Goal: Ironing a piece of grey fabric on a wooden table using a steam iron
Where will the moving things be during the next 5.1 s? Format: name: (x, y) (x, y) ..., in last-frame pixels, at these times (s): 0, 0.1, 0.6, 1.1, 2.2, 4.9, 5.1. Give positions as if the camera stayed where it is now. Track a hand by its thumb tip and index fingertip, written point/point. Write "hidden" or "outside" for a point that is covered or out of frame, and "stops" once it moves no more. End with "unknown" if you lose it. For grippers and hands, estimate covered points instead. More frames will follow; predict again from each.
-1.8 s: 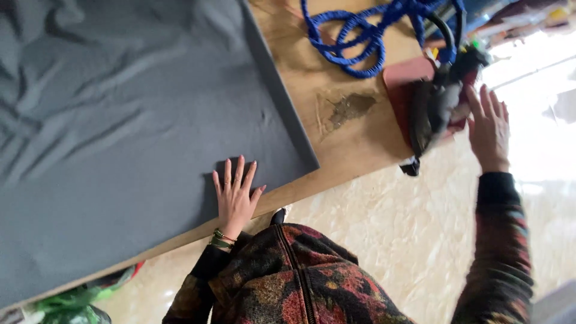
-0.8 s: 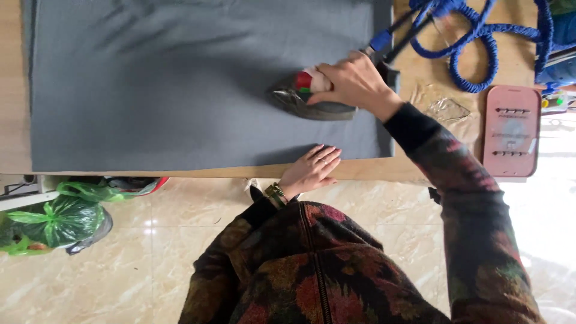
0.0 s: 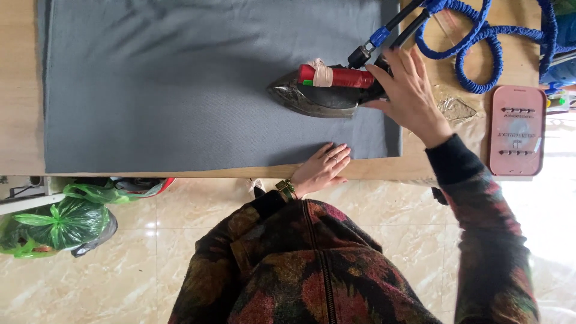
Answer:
steam iron with red handle and blue hose: (324, 90) (324, 90) (331, 77) (338, 83) (346, 52) (348, 73) (348, 67)
left hand: (347, 180)/(349, 156) (348, 181)/(349, 156) (346, 179)/(344, 150) (344, 180)/(345, 164) (317, 163)/(316, 140) unknown
right hand: (363, 108)/(371, 65) (338, 97)/(346, 51) (300, 75)/(321, 48) (305, 76)/(332, 55) (313, 24)/(343, 17) (317, 54)/(340, 49) (310, 47)/(334, 45)

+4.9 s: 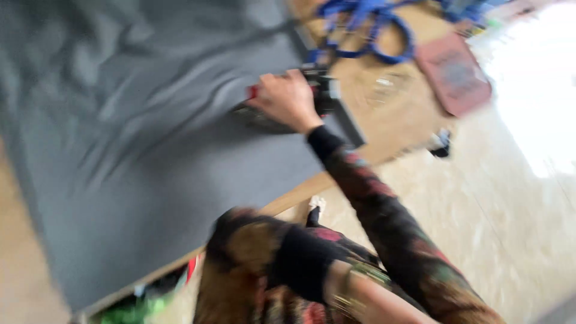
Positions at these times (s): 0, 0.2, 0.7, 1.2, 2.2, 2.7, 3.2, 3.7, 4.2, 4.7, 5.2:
steam iron with red handle and blue hose: (284, 104) (281, 101) (274, 103) (281, 100) (282, 89) (284, 98) (302, 146) (288, 98) (289, 98) (301, 145) (295, 132)
right hand: (251, 104)/(266, 91) (242, 102)/(260, 91) (237, 103)/(253, 88) (244, 102)/(259, 87) (244, 80)/(264, 68) (245, 94)/(265, 77) (269, 157)/(283, 132) (254, 97)/(274, 79) (252, 93)/(273, 78) (272, 153)/(286, 131) (260, 134)/(278, 118)

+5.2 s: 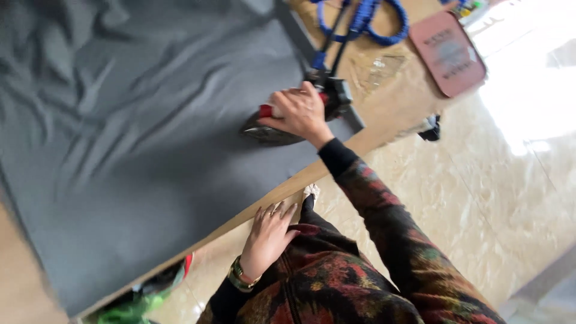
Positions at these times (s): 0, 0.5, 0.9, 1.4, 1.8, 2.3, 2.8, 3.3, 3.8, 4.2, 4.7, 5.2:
steam iron with red handle and blue hose: (293, 116) (280, 92) (273, 83) (269, 77) (268, 75) (270, 72) (270, 71) (270, 72) (273, 71) (284, 75) (291, 97) (282, 120)
left hand: (298, 232)/(295, 204) (290, 231)/(290, 204) (295, 206)/(291, 173) (309, 163)/(296, 148) (309, 162)/(300, 141) (311, 154)/(302, 135) (311, 153)/(301, 135) (313, 152)/(301, 136) (305, 145)/(286, 126) (202, 158)/(173, 154) (167, 158)/(132, 151) (127, 121)/(103, 106)
right hand: (257, 119)/(275, 103) (239, 84)/(258, 71) (233, 75)/(253, 62) (228, 73)/(246, 56) (228, 72)/(244, 54) (229, 71)/(245, 55) (228, 70)/(245, 53) (227, 70)/(244, 53) (235, 72)/(255, 58) (248, 65)/(266, 52) (262, 81)/(280, 73) (262, 116)/(275, 103)

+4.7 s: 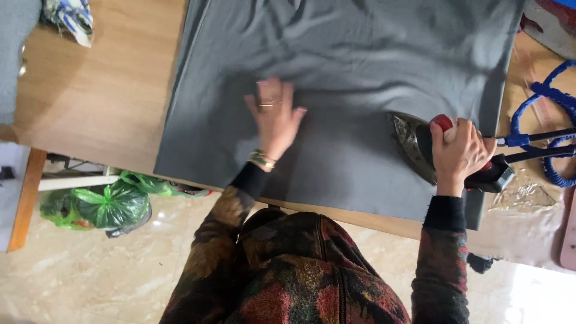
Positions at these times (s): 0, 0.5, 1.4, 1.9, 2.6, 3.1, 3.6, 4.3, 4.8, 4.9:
steam iron with red handle and blue hose: (445, 153) (427, 167) (412, 128) (425, 82) (425, 73) (411, 87) stops
left hand: (302, 111)/(288, 86) (303, 61)/(302, 38) (338, 69)/(346, 46) (223, 35)/(220, 10) (229, 46)/(215, 22) (338, 161)/(350, 136) stops
right hand: (435, 122)/(454, 127) (414, 149)/(432, 148) (386, 111)/(414, 107) (408, 43)/(432, 52) (399, 38)/(430, 42) (387, 52)/(416, 53) stops

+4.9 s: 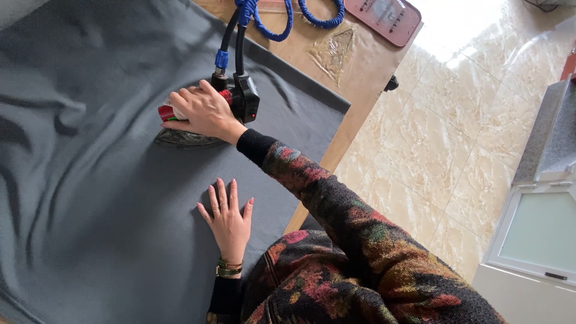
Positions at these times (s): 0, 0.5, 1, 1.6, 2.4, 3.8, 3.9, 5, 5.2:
steam iron with red handle and blue hose: (204, 117) (209, 114) (203, 99) (248, 123) (254, 116) (291, 103) (283, 96) (252, 84) (252, 80)
left hand: (252, 201)/(234, 181) (255, 195)/(236, 178) (285, 201)/(261, 187) (320, 181)/(305, 164) (318, 183)/(314, 171) (278, 161)/(254, 153) (266, 159)/(236, 154) (296, 160)/(272, 144) (302, 163)/(280, 146)
right hand: (161, 127)/(173, 103) (165, 123)/(180, 100) (155, 105)/(165, 79) (211, 138)/(217, 109) (217, 132)/(228, 109) (260, 114)/(270, 92) (250, 108)/(260, 87) (217, 88)/(226, 66) (215, 88)/(224, 66)

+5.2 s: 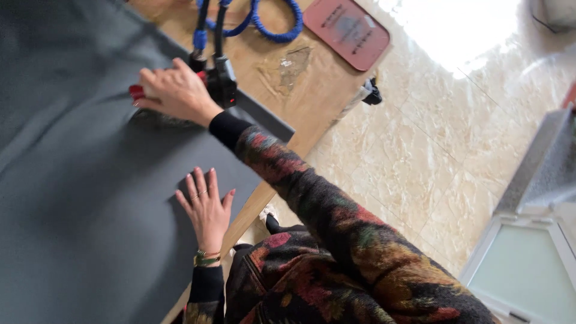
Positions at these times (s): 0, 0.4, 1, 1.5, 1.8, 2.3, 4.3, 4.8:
steam iron with red handle and blue hose: (182, 97) (183, 100) (182, 184) (87, 165) (73, 149) (77, 135) hidden hidden
left hand: (235, 191)/(212, 170) (250, 210)/(229, 190) (228, 224)/(215, 216) (235, 206)/(220, 199) (235, 200)/(216, 188) (221, 209)/(186, 209) outside outside
right hand: (131, 105)/(145, 80) (137, 106)/(148, 83) (153, 204)/(161, 177) (31, 186)/(37, 162) (11, 170)/(13, 138) (6, 152)/(15, 124) unknown

